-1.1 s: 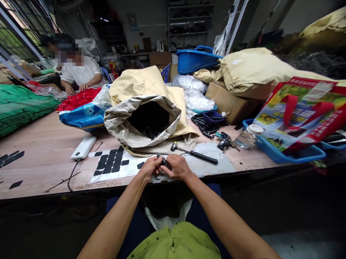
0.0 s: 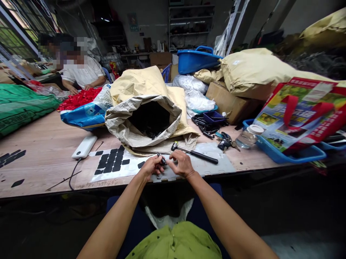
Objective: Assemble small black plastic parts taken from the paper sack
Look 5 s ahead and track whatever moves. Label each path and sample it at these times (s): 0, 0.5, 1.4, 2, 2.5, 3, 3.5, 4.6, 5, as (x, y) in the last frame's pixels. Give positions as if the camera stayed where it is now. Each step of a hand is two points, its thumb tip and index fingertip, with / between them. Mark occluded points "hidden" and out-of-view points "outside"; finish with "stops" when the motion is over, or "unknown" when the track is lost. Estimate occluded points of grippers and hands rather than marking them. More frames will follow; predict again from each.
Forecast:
small black-handled hammer: (195, 153) (196, 154) (184, 172) (191, 164) (191, 150) stops
small black plastic part: (163, 160) (164, 157) (164, 159) (166, 159) (167, 159) (177, 204) hidden hidden hidden
left hand: (165, 155)/(165, 160) (167, 160)/(165, 157) (168, 161)/(165, 159) (167, 162)/(165, 159) (166, 161)/(165, 158) (175, 207)/(175, 202) (177, 208)/(179, 203) (165, 159)/(164, 157) (166, 161)/(165, 157)
right hand: (168, 160)/(172, 160) (186, 149)/(186, 149) (176, 164)/(172, 157) (182, 155)/(179, 150) (181, 147)/(181, 145) stops

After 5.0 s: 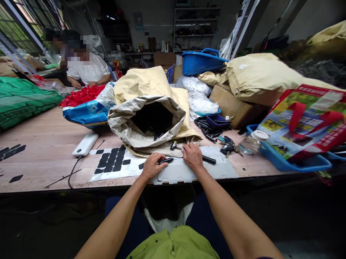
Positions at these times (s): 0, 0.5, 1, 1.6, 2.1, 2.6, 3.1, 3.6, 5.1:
small black-handled hammer: (193, 154) (190, 169) (190, 171) (196, 157) (194, 157) stops
small black plastic part: (165, 160) (165, 161) (165, 160) (165, 161) (165, 160) (180, 196) hidden hidden hidden
left hand: (167, 163)/(166, 159) (166, 163)/(165, 159) (166, 163)/(165, 160) (165, 164)/(165, 159) (166, 163)/(165, 159) (179, 199)/(181, 193) (167, 196)/(169, 190) (164, 145)/(166, 147) (166, 163)/(165, 159)
right hand: (183, 150)/(184, 148) (179, 160)/(177, 157) (179, 163)/(175, 157) (185, 152)/(183, 150) (183, 151)/(184, 150) stops

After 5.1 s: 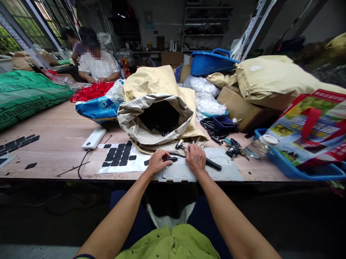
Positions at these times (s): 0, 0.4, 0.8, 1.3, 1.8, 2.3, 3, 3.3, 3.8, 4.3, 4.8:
small black-handled hammer: (198, 156) (202, 162) (194, 171) (196, 173) (201, 157) stops
small black plastic part: (170, 159) (170, 159) (170, 158) (170, 159) (170, 159) (170, 158) (184, 208) hidden hidden hidden hidden
left hand: (171, 161)/(169, 158) (171, 161)/(170, 158) (171, 162)/(170, 158) (171, 161)/(170, 158) (170, 161)/(170, 157) (171, 160)/(170, 157) (184, 208)/(184, 205) (171, 196)/(171, 195) (171, 144)/(172, 146) (163, 130)/(160, 130) (171, 162)/(171, 159)
right hand: (186, 149)/(188, 148) (191, 151)/(190, 147) (181, 161)/(178, 155) (184, 161)/(181, 155) (189, 150)/(188, 147) stops

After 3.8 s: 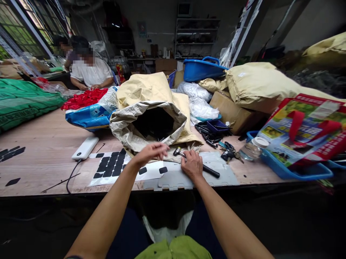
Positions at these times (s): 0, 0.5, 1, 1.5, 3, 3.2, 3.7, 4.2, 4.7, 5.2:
left hand: (166, 151)/(167, 153) (158, 136)/(154, 137) (166, 169)/(166, 166) stops

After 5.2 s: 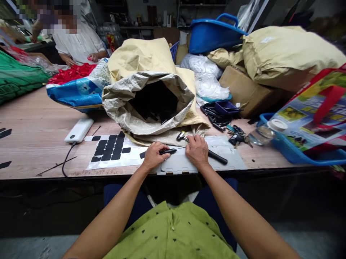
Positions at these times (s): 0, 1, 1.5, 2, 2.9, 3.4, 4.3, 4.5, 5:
small black-handled hammer: (202, 149) (202, 149) (203, 150) (203, 150) (202, 149) (193, 163) (201, 153) (204, 144) (202, 143)
left hand: (169, 154)/(170, 150) (174, 184)/(175, 180) (181, 200)/(184, 199) (168, 121)/(166, 120) (173, 154)/(172, 149) (172, 154)/(170, 150) (171, 155)/(171, 150) (170, 155)/(171, 149) (172, 153)/(172, 149)
right hand: (190, 144)/(188, 138) (190, 144)/(188, 139) (191, 144)/(188, 138) (190, 144)/(188, 138) (190, 142)/(187, 137) (184, 153)/(179, 145) (189, 143)/(185, 136) (191, 135)/(187, 131) (189, 137)/(187, 133)

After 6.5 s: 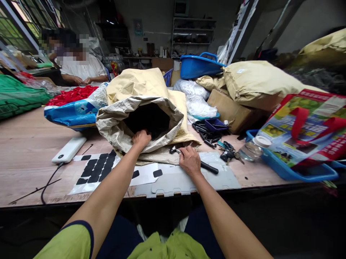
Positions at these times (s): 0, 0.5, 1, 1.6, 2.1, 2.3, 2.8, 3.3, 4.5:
small black-handled hammer: (194, 160) (194, 161) (194, 160) (186, 186) (189, 187) (191, 186) (197, 166) stops
small black plastic part: hidden (163, 169) (163, 169) (163, 168) (163, 169) (164, 169) (164, 169) (166, 179) hidden
left hand: (150, 134)/(149, 134) (165, 169)/(164, 165) (163, 172)/(163, 167) (164, 173)/(161, 168) (164, 173)/(162, 168) (164, 173)/(162, 168) (163, 174)/(163, 167) (165, 185)/(168, 181) (157, 133)/(156, 135)
right hand: (181, 154)/(180, 150) (181, 153)/(180, 150) (181, 153)/(180, 150) (173, 173)/(168, 162) (177, 173)/(171, 163) (178, 169)/(174, 161) (184, 157)/(181, 153) stops

